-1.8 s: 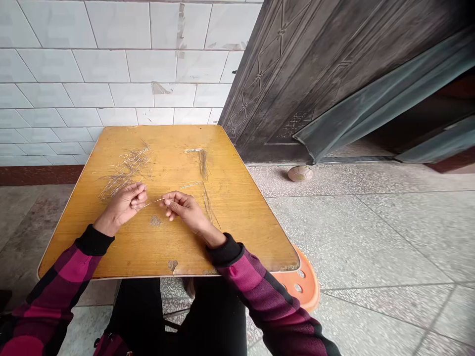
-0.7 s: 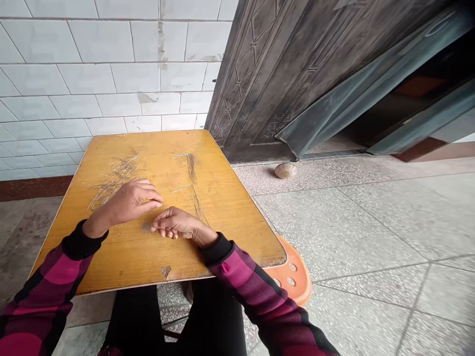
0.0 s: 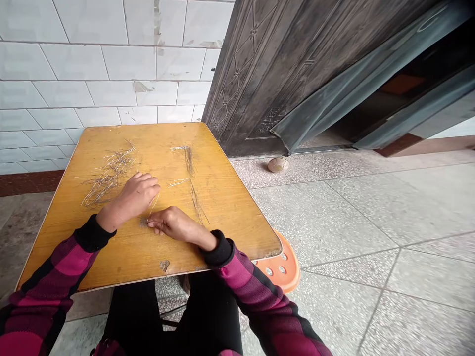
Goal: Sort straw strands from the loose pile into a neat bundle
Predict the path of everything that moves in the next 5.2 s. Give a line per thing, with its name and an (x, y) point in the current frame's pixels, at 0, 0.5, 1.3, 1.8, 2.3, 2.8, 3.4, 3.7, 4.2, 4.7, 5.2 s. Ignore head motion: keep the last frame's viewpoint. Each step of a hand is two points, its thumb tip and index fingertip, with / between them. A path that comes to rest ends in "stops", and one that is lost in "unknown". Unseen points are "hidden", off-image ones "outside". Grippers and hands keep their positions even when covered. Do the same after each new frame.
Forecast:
thin pale straw strand: (154, 206) (163, 211) (171, 227) (168, 232) (170, 248) (183, 249) (177, 228) (170, 223) (172, 225) (189, 203) hidden
left hand: (155, 190)/(154, 197) (155, 196)/(152, 202) (165, 206)/(150, 206) (165, 215)/(154, 215) (168, 219)/(157, 217) (174, 215)/(168, 220) (167, 203)/(169, 208) (160, 196)/(163, 201) (165, 196)/(168, 199) (186, 182)/(187, 184) (159, 173)/(160, 173)
right hand: (151, 223)/(154, 233) (162, 229)/(164, 237) (176, 250)/(165, 258) (183, 243)/(181, 236) (167, 231)/(164, 233) (181, 223)/(180, 230) (175, 227)/(173, 231) (173, 243)/(173, 250) (196, 255)/(195, 265) (205, 250)/(204, 262) (205, 251)/(201, 257)

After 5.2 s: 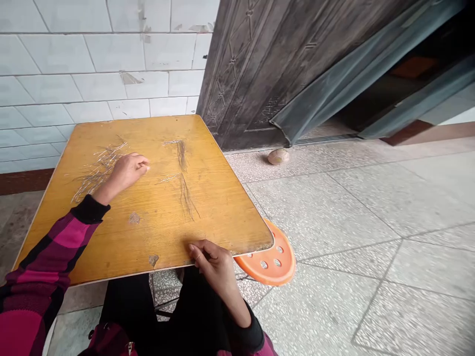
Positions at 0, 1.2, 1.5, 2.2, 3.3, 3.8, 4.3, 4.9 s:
thin pale straw strand: hidden hidden hidden hidden (130, 169) (118, 189) (126, 229) (138, 230)
left hand: (147, 168)/(148, 168) (108, 185)/(107, 184) (112, 189)/(113, 191) (69, 172)/(73, 173) (118, 199)/(117, 202) (96, 185)/(102, 189) (127, 230)/(127, 233) (134, 217)/(134, 221)
right hand: (192, 245)/(189, 251) (166, 245)/(165, 248) (146, 233)/(144, 238) (142, 220)/(142, 226) (128, 158)/(127, 160) (119, 183)/(126, 188) (121, 230)/(126, 235) (133, 247)/(144, 240)

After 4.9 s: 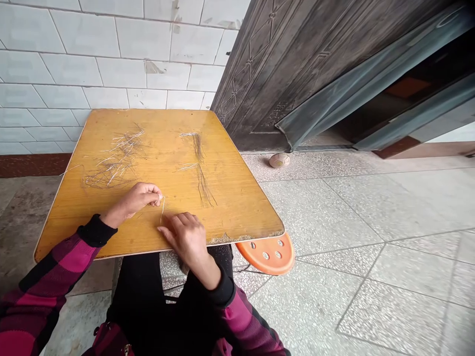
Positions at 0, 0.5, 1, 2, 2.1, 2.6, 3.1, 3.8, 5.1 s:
thin pale straw strand: (163, 211) (177, 205) (174, 210) (175, 226) (173, 229) (178, 205) (182, 209) (185, 223) (177, 239)
left hand: (161, 198)/(160, 202) (173, 194)/(173, 200) (173, 192)/(172, 195) (177, 198)/(177, 200) (174, 199)/(175, 203) (174, 200)/(174, 206) (173, 201)/(168, 205) (173, 198)/(165, 203) (179, 214)/(171, 215)
right hand: (158, 227)/(166, 222) (179, 218)/(179, 211) (184, 227)/(183, 227) (176, 202)/(175, 206) (173, 205)/(173, 209) (180, 204)/(180, 208) (187, 221)/(184, 221) (192, 252)/(182, 251) (185, 245)/(172, 248)

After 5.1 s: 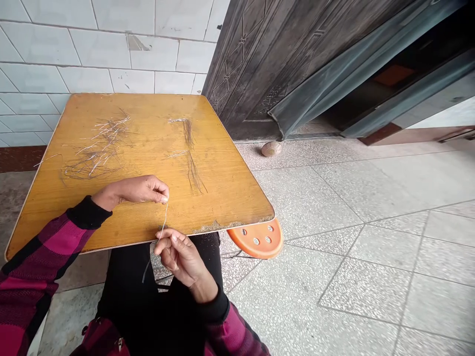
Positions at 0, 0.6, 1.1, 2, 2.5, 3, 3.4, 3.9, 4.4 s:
thin pale straw strand: (163, 227) (167, 221) (165, 226) (185, 213) (184, 200) (190, 177) (187, 180) stops
left hand: (165, 202)/(157, 203) (163, 200)/(154, 202) (162, 197)/(154, 199) (161, 179)/(158, 184) (158, 177)/(159, 175) (146, 167)/(147, 162) (120, 147)/(120, 142) (121, 171)/(114, 173) (98, 147)/(100, 150)
right hand: (171, 234)/(158, 237) (169, 236)/(163, 242) (167, 257)/(163, 263) (188, 238)/(186, 239) (190, 227)/(184, 227) (196, 202)/(188, 201) (190, 202)/(190, 201) (193, 208)/(191, 209) (193, 209)/(190, 210)

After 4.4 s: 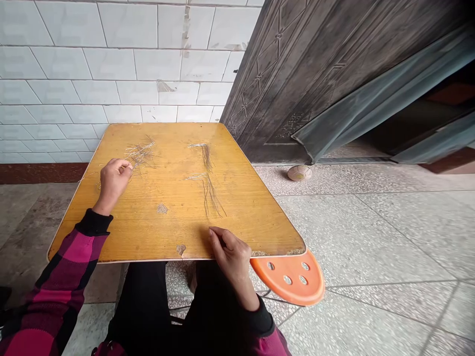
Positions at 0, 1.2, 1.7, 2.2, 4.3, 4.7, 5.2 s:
long bent straw strand: hidden (139, 209) (151, 212) (152, 211) hidden (190, 214) (175, 218)
left hand: (130, 168)/(131, 170) (141, 189)/(145, 188) (150, 205)/(157, 211) (150, 202)/(151, 209) (178, 223)/(175, 221) (167, 197)/(170, 201) (172, 215)/(170, 221)
right hand: (212, 232)/(209, 233) (211, 232)/(208, 233) (211, 232)/(208, 232) (211, 232)/(208, 232) (168, 216)/(159, 214) (187, 224)/(185, 229) (180, 227)/(177, 231)

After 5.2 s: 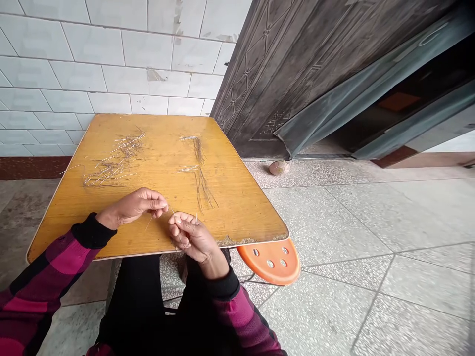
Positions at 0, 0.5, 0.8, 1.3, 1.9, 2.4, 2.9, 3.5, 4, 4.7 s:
long bent straw strand: (170, 210) (166, 214) (166, 221) (169, 212) (176, 220) (173, 230) (174, 240) (171, 215) (172, 216) (175, 219)
left hand: (166, 206)/(164, 213) (164, 208)/(158, 216) (161, 201)/(155, 207) (164, 207)/(160, 214) (158, 198)/(152, 204) (165, 211)/(160, 216) (162, 207)/(158, 212) (165, 206)/(161, 213) (165, 211)/(160, 216) (170, 203)/(162, 212)
right hand: (175, 219)/(172, 223) (166, 214)/(162, 222) (192, 218)/(188, 210) (171, 220)/(165, 217) (198, 242)/(193, 240) (185, 266)/(176, 259) (199, 284)/(188, 269) (170, 226)/(170, 221) (175, 226)/(173, 216) (175, 223)/(169, 215)

